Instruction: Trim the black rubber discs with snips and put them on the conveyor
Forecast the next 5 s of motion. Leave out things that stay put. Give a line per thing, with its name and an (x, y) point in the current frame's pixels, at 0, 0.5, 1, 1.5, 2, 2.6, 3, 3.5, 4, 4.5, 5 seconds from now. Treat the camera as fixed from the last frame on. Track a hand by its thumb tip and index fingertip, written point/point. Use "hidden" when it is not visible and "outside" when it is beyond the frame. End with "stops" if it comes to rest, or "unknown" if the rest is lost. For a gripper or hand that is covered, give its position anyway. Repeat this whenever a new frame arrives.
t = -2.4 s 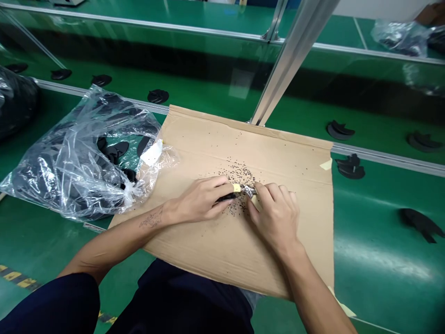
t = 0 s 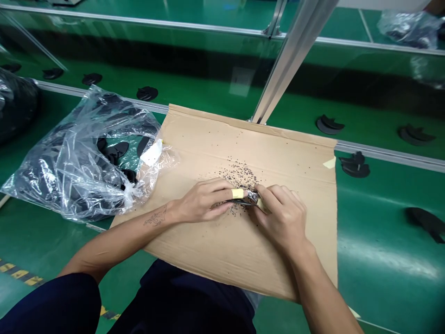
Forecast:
metal snips with yellow handles: (254, 198) (265, 195) (264, 200) (280, 195) (256, 202) (233, 215) (237, 211) (289, 195) (277, 196) (275, 195) (269, 203)
black rubber disc assembly: (235, 199) (235, 193) (236, 194) (218, 169) (219, 106) (202, 100) stops
black crescent piece with stem: (330, 125) (330, 125) (330, 125) (330, 125) (330, 125) (323, 128) (320, 126) (257, 182) (249, 185) (248, 187) (240, 198)
black oval rubber disc: hidden hidden hidden hidden hidden hidden hidden hidden hidden (116, 131) (221, 177)
left hand: (231, 202)/(245, 194) (232, 196)/(235, 192) (228, 178)/(237, 193) (223, 161)/(225, 161) (234, 94)/(226, 99) (327, 128)/(326, 123) (319, 124)/(328, 118) (249, 184)/(252, 174) (135, 139)/(128, 141) (101, 119)/(115, 128) (224, 178)/(222, 157)
right hand: (258, 196)/(252, 187) (259, 194)/(256, 188) (248, 197)/(254, 202) (265, 190)/(265, 192) (257, 201)/(254, 202) (236, 216)/(238, 213) (241, 213)/(242, 210) (269, 188)/(266, 189) (258, 190)/(266, 200) (257, 190)/(262, 198) (251, 198)/(258, 206)

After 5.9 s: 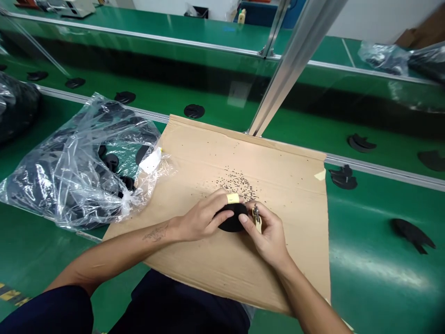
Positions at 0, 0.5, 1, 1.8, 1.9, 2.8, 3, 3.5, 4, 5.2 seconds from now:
metal snips with yellow handles: (257, 217) (262, 230) (258, 234) (257, 236) (260, 235) (262, 227) (265, 222) (247, 217) (244, 206) (247, 209)
black crescent piece with stem: (235, 225) (235, 215) (230, 217) (224, 218) (226, 218) (224, 216) (220, 212) (228, 224) (223, 211) (226, 210)
black oval rubber disc: (232, 216) (228, 211) (226, 213) (224, 215) (226, 215) (224, 214) (221, 210) (226, 222) (221, 207) (221, 206)
left hand: (233, 211)/(244, 199) (236, 219)/(240, 204) (237, 224)/(243, 210) (236, 229)/(242, 215) (234, 229)/(247, 210) (235, 219)/(239, 211) (235, 220)/(239, 209) (240, 231)/(248, 221) (234, 213)/(241, 202) (231, 213)/(241, 201)
right hand: (240, 211)/(245, 218) (244, 217)/(244, 221) (241, 220)/(239, 224) (240, 222)/(238, 225) (242, 221)/(240, 224) (244, 218)/(244, 217) (248, 211)/(247, 211) (242, 213)/(238, 196) (246, 209)/(246, 190) (248, 210)/(246, 203)

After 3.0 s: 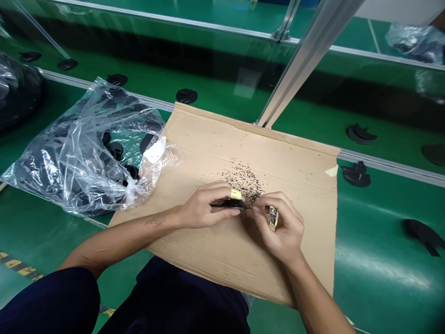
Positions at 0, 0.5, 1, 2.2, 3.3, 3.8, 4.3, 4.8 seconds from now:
metal snips with yellow handles: (273, 217) (253, 211) (251, 199) (254, 203) (257, 207) (260, 215) (254, 203) (254, 206)
black crescent piece with stem: (229, 205) (235, 217) (231, 203) (232, 201) (235, 202) (237, 206) (236, 202) (239, 209)
black oval rubber disc: (227, 203) (233, 215) (228, 201) (228, 199) (232, 200) (235, 204) (233, 200) (236, 208)
left hand: (241, 213)/(246, 203) (246, 224)/(255, 215) (240, 206)/(249, 195) (237, 206)/(249, 194) (239, 205)/(240, 196) (230, 198)/(237, 198) (233, 201)/(240, 195) (229, 202)/(246, 201)
right hand: (255, 205)/(254, 205) (248, 206)/(245, 190) (252, 203)/(254, 183) (255, 204)/(253, 197) (250, 207)/(252, 197) (252, 209)/(253, 201) (256, 201)/(254, 194) (256, 201)/(254, 198)

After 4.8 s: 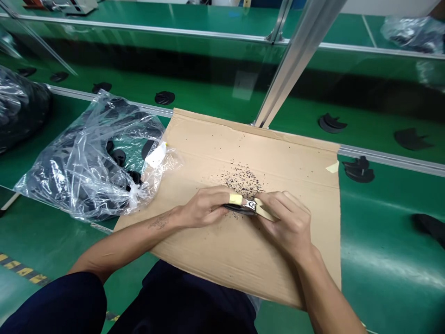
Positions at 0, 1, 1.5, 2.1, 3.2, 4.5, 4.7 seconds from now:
metal snips with yellow handles: (254, 206) (255, 200) (262, 196) (259, 220) (225, 224) (277, 199) (279, 198)
black crescent piece with stem: (238, 209) (232, 201) (232, 199) (231, 208) (204, 106) stops
black oval rubber disc: (235, 208) (229, 200) (231, 192) (229, 207) (204, 104) stops
black crescent piece with stem: (332, 123) (332, 123) (332, 123) (332, 123) (332, 123) (238, 200) (242, 197)
left hand: (230, 203)/(245, 201) (236, 206)/(249, 189) (235, 198)/(241, 187) (240, 205)/(241, 207) unknown
right hand: (257, 201)/(254, 198) (257, 199)/(256, 191) (261, 195)/(260, 189) (258, 209)/(255, 209) (234, 226)/(234, 216) (253, 197)/(261, 196) (255, 194)/(263, 192)

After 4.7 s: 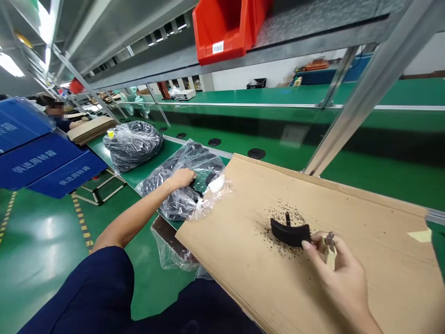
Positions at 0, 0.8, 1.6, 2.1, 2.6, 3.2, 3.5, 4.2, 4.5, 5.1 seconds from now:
metal snips with yellow handles: (330, 248) (320, 239) (309, 238) (305, 240) (306, 239) (302, 241) (302, 245) (306, 260) (303, 259) (301, 261)
black crescent piece with stem: (290, 233) (285, 232) (283, 255) (277, 257) (277, 258) (277, 262) (277, 257) stops
black oval rubber disc: hidden (248, 192) (274, 228) (273, 229) (273, 230) (275, 236) (275, 235) (272, 232) stops
left hand: (202, 178)/(199, 179) (255, 191)/(250, 181) (275, 223)/(286, 215) (274, 223)/(284, 214) (276, 226)/(283, 217) (279, 233)/(287, 223) (281, 237)/(287, 221) (281, 240)/(288, 233) stops
right hand: (302, 236)/(311, 239) (296, 229)/(307, 234) (285, 231)/(293, 235) (285, 233)/(291, 236) (285, 233)/(290, 230) (284, 233)/(289, 238) (285, 235)/(289, 239) (285, 243)/(288, 242) (284, 243)/(285, 241) (285, 246)/(284, 242)

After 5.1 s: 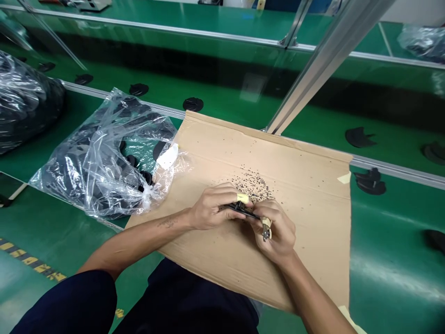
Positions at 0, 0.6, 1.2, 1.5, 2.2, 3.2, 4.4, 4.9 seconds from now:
metal snips with yellow handles: (266, 230) (274, 217) (275, 221) (272, 206) (260, 204) (261, 199) stops
black crescent piece with stem: (244, 211) (238, 218) (244, 208) (239, 199) (241, 203) (236, 206) stops
black oval rubber disc: (238, 207) (240, 213) (240, 206) (235, 198) (238, 201) (233, 205) (233, 199) (233, 200)
left hand: (249, 218)/(252, 207) (245, 210)/(250, 210) (242, 210)/(254, 204) (245, 206)/(251, 194) (247, 209)/(252, 198) (245, 208)/(254, 197) (245, 198)/(248, 189) (246, 197)/(247, 190)
right hand: (250, 215)/(251, 214) (253, 210)/(256, 206) (256, 209)/(259, 211) (262, 202)/(259, 196) (261, 200)/(256, 196) (266, 198)/(263, 188) stops

